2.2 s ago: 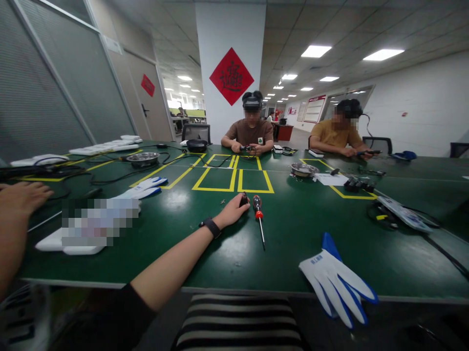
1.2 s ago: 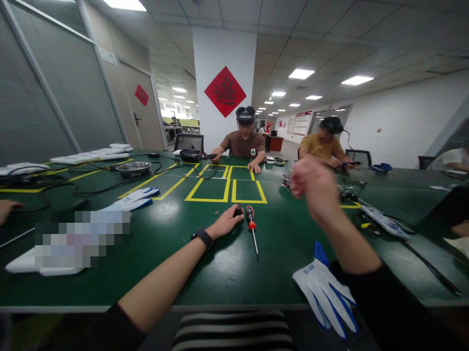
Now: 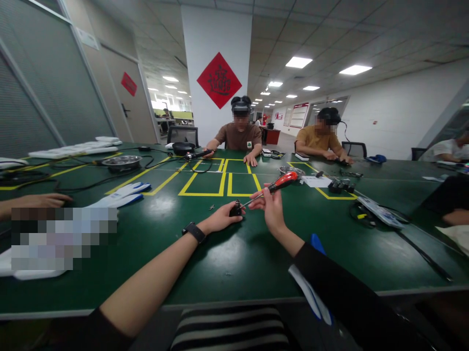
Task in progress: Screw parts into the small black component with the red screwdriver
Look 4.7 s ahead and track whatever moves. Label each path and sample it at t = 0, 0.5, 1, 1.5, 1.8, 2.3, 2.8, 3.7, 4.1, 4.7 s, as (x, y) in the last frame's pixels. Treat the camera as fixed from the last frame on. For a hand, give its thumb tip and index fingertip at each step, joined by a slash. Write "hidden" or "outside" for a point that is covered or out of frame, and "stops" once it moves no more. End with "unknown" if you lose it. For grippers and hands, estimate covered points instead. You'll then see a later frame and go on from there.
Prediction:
red and black screwdriver: (273, 187) (264, 191) (262, 191) (266, 190) (263, 187) (264, 186) (267, 188) (265, 185) (276, 185) (282, 188)
right hand: (266, 190)/(266, 186) (255, 198)/(256, 189) (254, 199)/(255, 191) (256, 197)/(258, 189) (257, 194)/(258, 186) (257, 192)/(260, 186) (255, 194)/(261, 188) (260, 192)/(258, 185) (269, 189)/(268, 187) (281, 187)/(276, 188)

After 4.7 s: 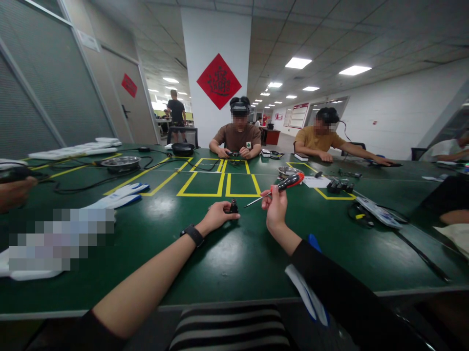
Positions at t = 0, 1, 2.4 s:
red and black screwdriver: (278, 188) (269, 189) (271, 191)
small black component: (233, 208) (152, 190) (222, 198)
left hand: (240, 217)/(237, 211) (152, 191)/(150, 189) (227, 199)/(226, 201)
right hand: (277, 187)/(273, 188) (265, 190)/(262, 192) (268, 190)/(265, 194)

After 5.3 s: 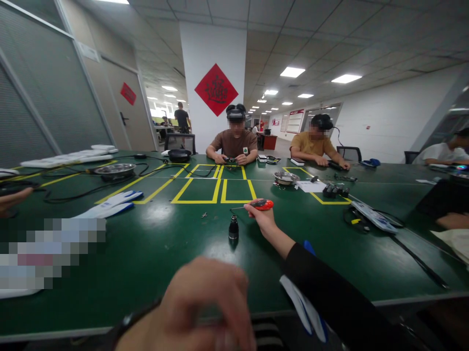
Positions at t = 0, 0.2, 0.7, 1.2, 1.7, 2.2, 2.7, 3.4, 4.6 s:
red and black screwdriver: (254, 205) (244, 206) (234, 209) (233, 211) (237, 210) (239, 209) (240, 208) (241, 207) (240, 221)
left hand: (230, 262)/(235, 264) (211, 200)/(210, 203) (205, 211)/(201, 213) (206, 212)/(203, 214) (208, 211)/(208, 211) (209, 214)/(208, 214) (208, 214)/(208, 214) (208, 211)/(208, 213) (232, 205)/(232, 205)
right hand: (246, 205)/(251, 203) (243, 206)/(245, 204) (239, 209)/(238, 205) (238, 209)/(236, 206) (242, 207)/(240, 205) (243, 205)/(242, 204) (245, 204)/(243, 203) (247, 203)/(245, 203) (243, 212)/(235, 214)

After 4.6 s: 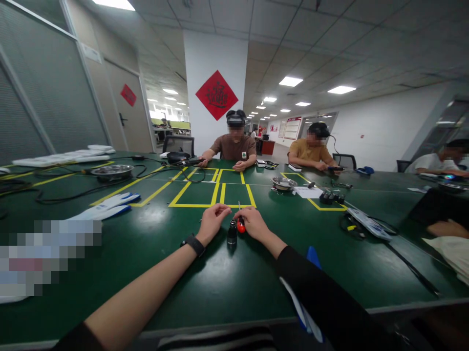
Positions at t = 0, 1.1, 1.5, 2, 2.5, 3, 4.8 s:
red and black screwdriver: (240, 223) (242, 233) (243, 238) (243, 238) (243, 238) (243, 238) (248, 234)
small black component: (232, 235) (232, 223) (230, 219) (229, 217) (229, 217) (230, 219) (232, 221)
left hand: (232, 207)/(232, 207) (238, 237)/(242, 224) (239, 230)/(235, 220) stops
right hand: (243, 214)/(235, 216) (250, 212)/(251, 211) (238, 219)/(239, 218) (234, 224)/(236, 225) (234, 225)/(236, 226) (236, 213)/(239, 217) (249, 225)/(242, 226)

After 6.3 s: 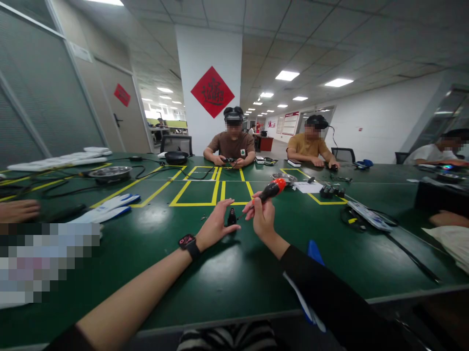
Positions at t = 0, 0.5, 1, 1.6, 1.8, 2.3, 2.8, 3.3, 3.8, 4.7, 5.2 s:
red and black screwdriver: (267, 194) (252, 200) (255, 200) (255, 200) (254, 201) (250, 192) (252, 190) (250, 190) (247, 191) (250, 194) (249, 190)
left hand: (240, 228)/(236, 202) (238, 227)/(235, 219) stops
right hand: (257, 198)/(254, 197) (242, 207)/(240, 205) (244, 206)/(242, 203) (243, 207)/(242, 203) (243, 207)/(242, 202) (247, 200)/(244, 192) (249, 199)/(248, 194) (247, 199)/(247, 194) (242, 201)/(245, 198) (242, 203)/(246, 196) (246, 201)/(244, 191)

